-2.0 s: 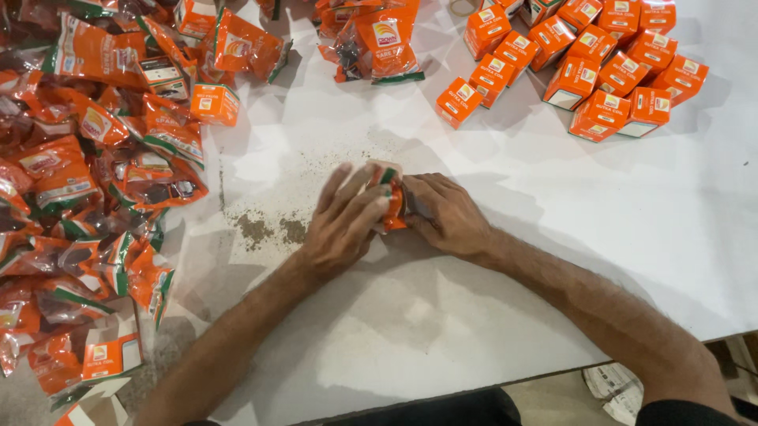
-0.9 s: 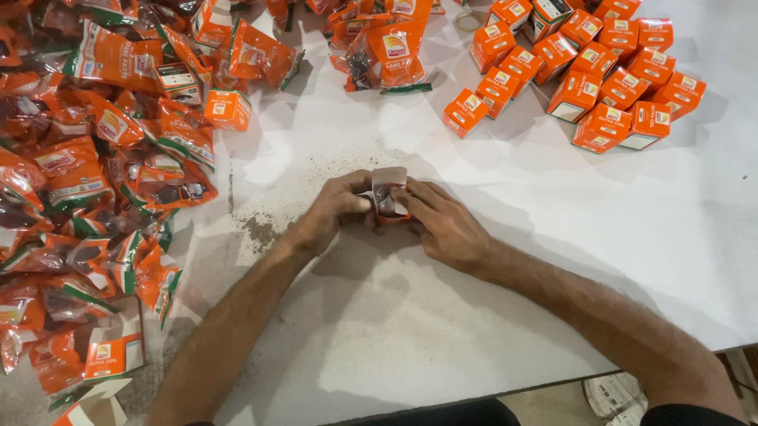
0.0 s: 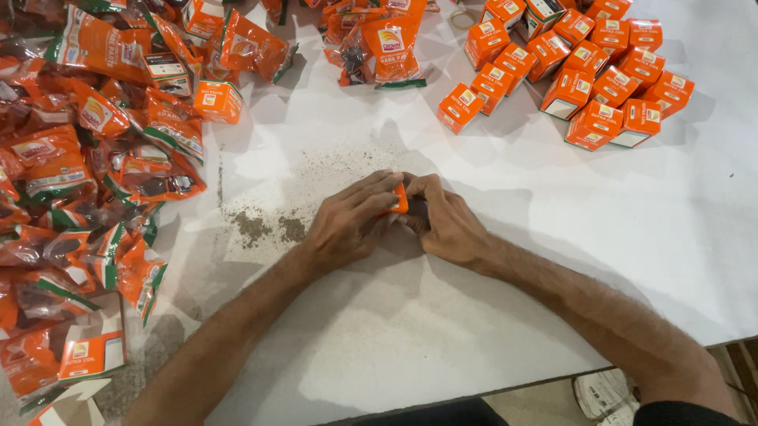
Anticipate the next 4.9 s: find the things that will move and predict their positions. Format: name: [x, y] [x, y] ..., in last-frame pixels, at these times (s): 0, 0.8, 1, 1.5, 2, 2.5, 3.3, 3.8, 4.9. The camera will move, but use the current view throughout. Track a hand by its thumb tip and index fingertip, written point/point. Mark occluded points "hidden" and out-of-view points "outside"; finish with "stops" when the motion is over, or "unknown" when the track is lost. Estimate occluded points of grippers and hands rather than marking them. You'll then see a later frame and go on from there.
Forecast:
small orange carton: [398, 200] [459, 120] [476, 115] [486, 108] stops
small orange carton: [203, 17] [203, 17] [266, 61] [417, 167] [402, 175] [406, 195] [394, 193] [384, 193] [406, 205]
orange and green plastic pouch: hidden hidden hidden hidden hidden [400, 213] [394, 197] [383, 196] hidden
left hand: [392, 216]/[392, 196] [356, 160]/[350, 140] [261, 7]/outside [407, 148]/[415, 134] [307, 97]/[317, 79] [395, 231]/[395, 235] [393, 201]/[371, 155] [359, 189]/[384, 181] [386, 217]/[388, 201]
right hand: [405, 217]/[414, 191] [448, 134]/[468, 89] [457, 137]/[475, 87] [411, 191]/[429, 121] [410, 202]/[410, 155] [413, 220]/[405, 177] [404, 225]/[400, 174] [406, 220]/[390, 180] [397, 222]/[425, 181]

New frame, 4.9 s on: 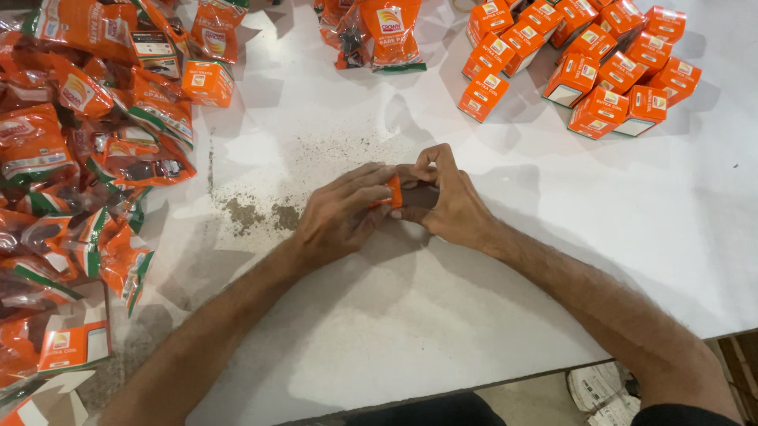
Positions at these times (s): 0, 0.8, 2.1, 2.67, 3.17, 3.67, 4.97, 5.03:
small orange carton: [405, 193] [375, 211] [399, 196] [464, 101] [480, 100] stops
orange and green plastic pouch: hidden hidden hidden hidden hidden hidden [365, 112] [353, 102]
left hand: [384, 206]/[385, 190] [359, 157]/[385, 182] [380, 197]/[379, 177] [368, 143]/[345, 105] unknown
right hand: [395, 212]/[424, 170] [404, 227]/[381, 170] [388, 220]/[399, 167] [443, 127]/[469, 83] [398, 201]/[394, 163] [394, 203]/[379, 184] [406, 195]/[408, 143] [403, 201]/[403, 148]

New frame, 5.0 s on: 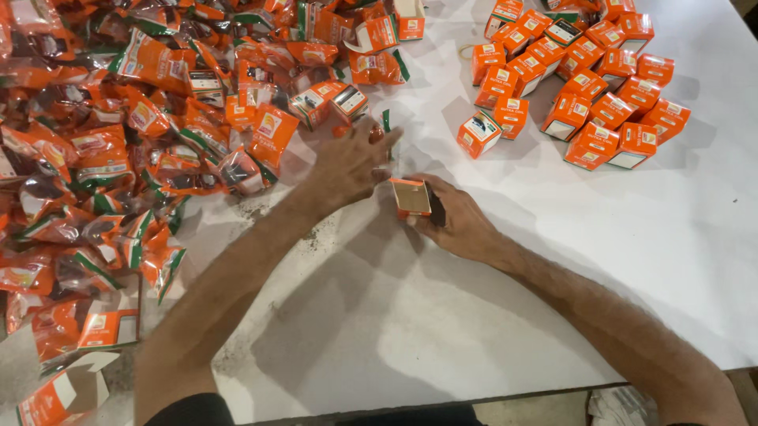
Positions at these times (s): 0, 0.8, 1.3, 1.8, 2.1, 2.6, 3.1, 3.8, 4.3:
small orange carton: [413, 199] [401, 215] [392, 214] [385, 215] [388, 220] [395, 219] [404, 201] [473, 151] [473, 151]
small orange carton: [315, 103] [315, 103] [315, 103] [315, 103] [315, 103] [315, 103] [315, 103] [400, 195] [404, 212]
orange and green plastic pouch: [370, 134] [394, 219] [390, 215] [385, 216] hidden hidden hidden hidden hidden
orange and green plastic pouch: [267, 138] [267, 138] [267, 138] [267, 138] [267, 138] [267, 138] [267, 138] [267, 138] [340, 167]
left hand: [386, 164]/[388, 130] [392, 238]/[397, 213] [391, 217]/[379, 190] [371, 214]/[386, 211] [385, 210]/[384, 207] [389, 234]/[387, 216] [385, 224]/[384, 204] [381, 203]/[368, 181] [342, 187]/[335, 162]
right hand: [412, 224]/[413, 176] [415, 244]/[409, 207] [404, 246]/[407, 196] [417, 249]/[395, 206] [408, 244]/[399, 218] [411, 241]/[417, 213] [409, 218]/[401, 168] [404, 231]/[407, 178] [400, 241]/[402, 197]

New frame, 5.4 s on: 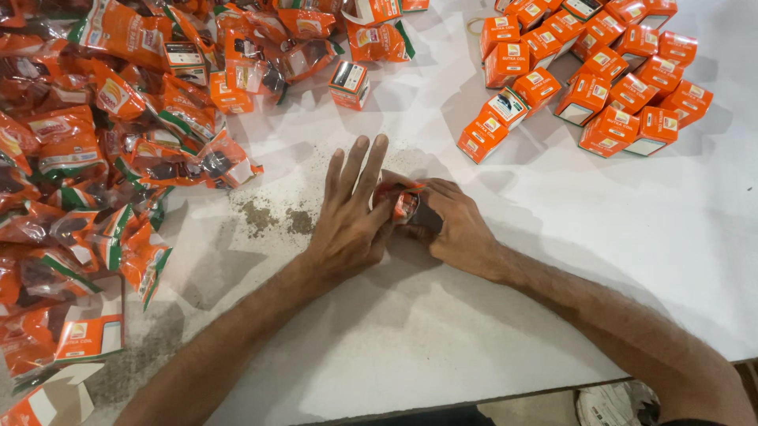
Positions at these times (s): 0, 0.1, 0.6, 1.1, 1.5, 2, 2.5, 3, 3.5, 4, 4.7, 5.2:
small orange carton: [537, 90] [537, 90] [537, 90] [537, 90] [537, 90] [537, 90] [537, 90] [537, 90] [537, 90] [595, 89] stops
small orange carton: [482, 136] [482, 136] [482, 136] [482, 136] [482, 136] [482, 136] [482, 136] [482, 136] [482, 136] [520, 95] [530, 94] [530, 94]
small orange carton: [410, 205] [410, 206] [400, 200] [393, 199] [395, 203] [408, 206] [407, 204] [408, 211] [407, 214] [468, 176] [562, 116] [562, 116]
small orange carton: [374, 9] [374, 9] [374, 9] [374, 9] [374, 9] [374, 9] [374, 9] [374, 9] [374, 9] outside [443, 143] [427, 190]
orange and green plastic pouch: [379, 41] [379, 41] [379, 41] [379, 41] [379, 41] [379, 41] [379, 41] [379, 41] [379, 41] [379, 41] [369, 56] [392, 173]
left hand: [394, 213]/[400, 189] [396, 216]/[402, 191] [393, 198]/[387, 182] [382, 207]/[401, 184] [390, 194]/[393, 189] [392, 222]/[398, 202] [392, 218]/[394, 206] [386, 234]/[389, 225] [386, 236]/[401, 208] [393, 12]/outside [392, 83]/[404, 45] [397, 201]/[381, 183]
right hand: [409, 231]/[404, 195] [411, 232]/[403, 194] [408, 231]/[408, 178] [418, 237]/[397, 187] [410, 224]/[404, 198] [410, 224]/[425, 198] [404, 224]/[416, 191] [402, 227]/[410, 180] [409, 231]/[395, 174] [494, 125]/[515, 80] [435, 168]/[452, 119] [410, 218]/[412, 177]

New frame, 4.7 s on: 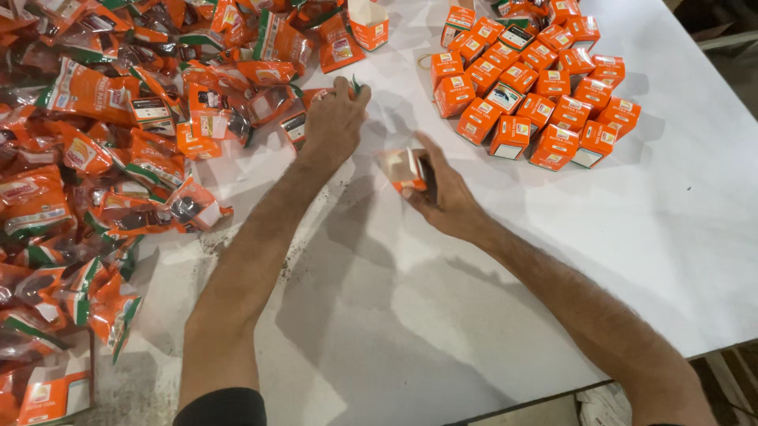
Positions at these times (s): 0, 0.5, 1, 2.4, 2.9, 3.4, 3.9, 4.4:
small orange carton: [406, 169] [396, 214] [393, 220] [368, 222] [376, 220] [381, 220] [436, 140] [437, 120]
orange and green plastic pouch: [332, 95] [352, 203] [370, 216] [363, 225] hidden hidden hidden hidden
left hand: [358, 117]/[365, 82] [368, 227]/[350, 213] [385, 230]/[382, 215] [365, 216]/[376, 207] [368, 238]/[374, 206] [369, 242]/[367, 233] [348, 203]/[346, 176] [373, 58]/[377, 20]
right hand: [404, 193]/[415, 145] [386, 242]/[384, 203] [382, 249]/[384, 210] [379, 245]/[378, 197] [382, 242]/[387, 198] [381, 242]/[388, 196] [413, 190]/[420, 137] [401, 205]/[401, 163]

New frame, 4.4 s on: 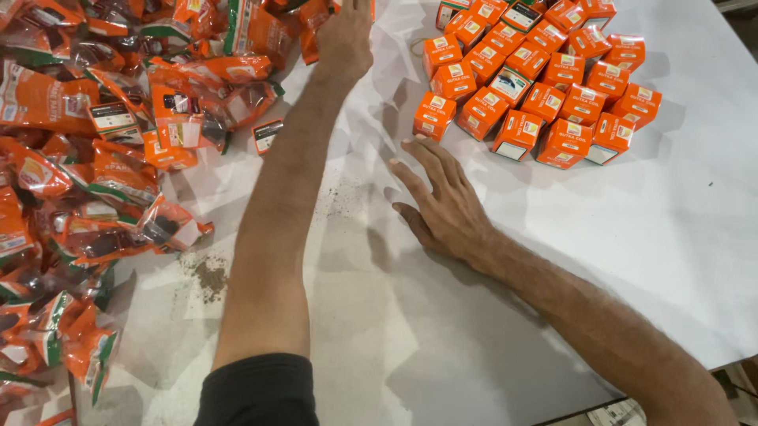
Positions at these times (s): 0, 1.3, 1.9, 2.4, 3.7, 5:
small orange carton: [359, 9] [384, 227] [377, 226] [364, 230] [364, 228] [368, 238]
orange and green plastic pouch: hidden [371, 256] [371, 228] [365, 226] [363, 232] hidden
left hand: [363, 38]/outside [358, 269]/[351, 265] [367, 218]/[346, 188] [350, 228]/[364, 213] [357, 209]/[353, 214] [363, 253]/[365, 217]
right hand: [398, 205]/[396, 161] [380, 253]/[375, 207] [380, 255]/[379, 200] [381, 250]/[375, 214] [380, 248]/[377, 225] [377, 249]/[391, 210]

